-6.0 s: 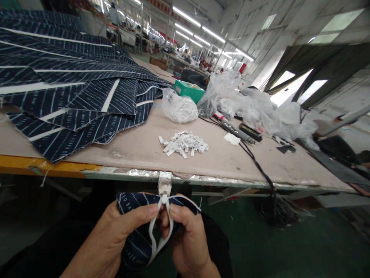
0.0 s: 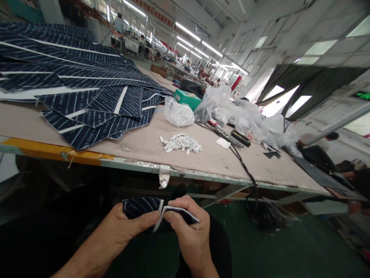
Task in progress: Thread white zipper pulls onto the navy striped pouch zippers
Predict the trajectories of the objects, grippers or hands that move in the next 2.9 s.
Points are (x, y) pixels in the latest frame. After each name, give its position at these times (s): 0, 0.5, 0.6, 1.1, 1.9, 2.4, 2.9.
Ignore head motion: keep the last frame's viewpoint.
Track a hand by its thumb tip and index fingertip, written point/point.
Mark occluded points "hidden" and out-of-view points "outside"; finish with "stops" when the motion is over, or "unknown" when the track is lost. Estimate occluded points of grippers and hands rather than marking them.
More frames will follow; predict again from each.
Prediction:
navy striped zippered pouch panel: (149, 210) (144, 217) (142, 217) (142, 212) (144, 210) (144, 209) (148, 204)
left hand: (159, 210)/(158, 209) (158, 191)/(156, 201) (159, 191)/(157, 201) (159, 192)/(158, 201) (163, 188)/(162, 204) (164, 187)/(162, 202) (164, 187)/(159, 201)
right hand: (163, 212)/(166, 207) (173, 202)/(169, 219) (170, 198)/(169, 217) (170, 191)/(170, 210) (170, 188)/(171, 206) (169, 188)/(171, 205) (167, 185)/(167, 199)

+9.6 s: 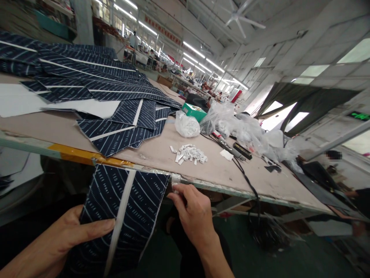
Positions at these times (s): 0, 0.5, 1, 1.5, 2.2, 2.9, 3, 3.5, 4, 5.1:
navy striped zippered pouch panel: (120, 220) (161, 238) (165, 234) (164, 223) (158, 215) (159, 216) (159, 215) (160, 216) (159, 216) (168, 211)
left hand: (117, 229)/(118, 212) (160, 250)/(160, 243) (181, 212)/(171, 219) (177, 209)/(171, 217) (178, 198)/(173, 208) (177, 197)/(175, 211) (177, 197)/(175, 211) (177, 196)/(174, 212) (178, 196)/(176, 205) (181, 191)/(173, 201)
right hand: (173, 192)/(172, 188) (175, 219)/(173, 207) (178, 224)/(172, 224) (175, 225)/(177, 224) (183, 200)/(183, 219) (181, 196)/(181, 212) (181, 196)/(181, 212) (181, 198)/(181, 212) (180, 198)/(180, 214) (180, 191)/(177, 207)

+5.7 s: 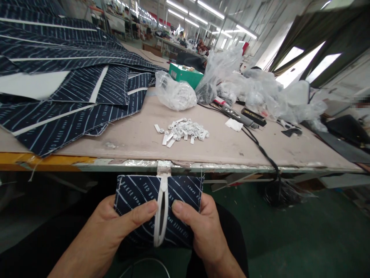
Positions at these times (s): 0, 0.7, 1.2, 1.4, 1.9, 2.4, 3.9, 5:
navy striped zippered pouch panel: (156, 216) (160, 207) (153, 220) (152, 222) stops
left hand: (158, 205)/(158, 198) (164, 195)/(154, 191) (167, 192)/(162, 185) (165, 195)/(162, 189) (164, 200)/(162, 190) (163, 200)/(161, 189) (163, 204)/(160, 199) (163, 200)/(161, 191)
right hand: (171, 205)/(169, 207) (164, 213)/(167, 198) (165, 204)/(164, 203) (166, 206)/(164, 204) (166, 209)/(161, 206) (166, 208)/(162, 205) (168, 215)/(163, 201) (165, 215)/(162, 199)

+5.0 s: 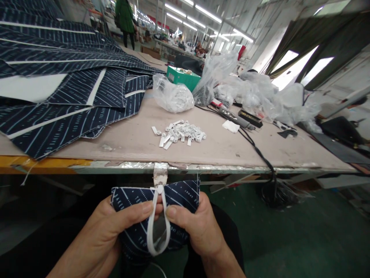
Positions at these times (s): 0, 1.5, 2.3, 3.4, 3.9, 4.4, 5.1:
navy striped zippered pouch panel: (148, 225) (154, 211) (156, 208) (152, 217) (152, 217) stops
left hand: (159, 202)/(157, 192) (158, 186)/(158, 180) (162, 194)/(155, 189) (163, 195)/(157, 195) (163, 192)/(149, 199) (158, 193)/(144, 207) (162, 196)/(143, 212)
right hand: (160, 217)/(158, 201) (159, 210)/(165, 203) (160, 193)/(163, 187) (157, 219)/(162, 205) (156, 222)/(162, 205) (157, 219)/(159, 207) (158, 223)/(155, 204)

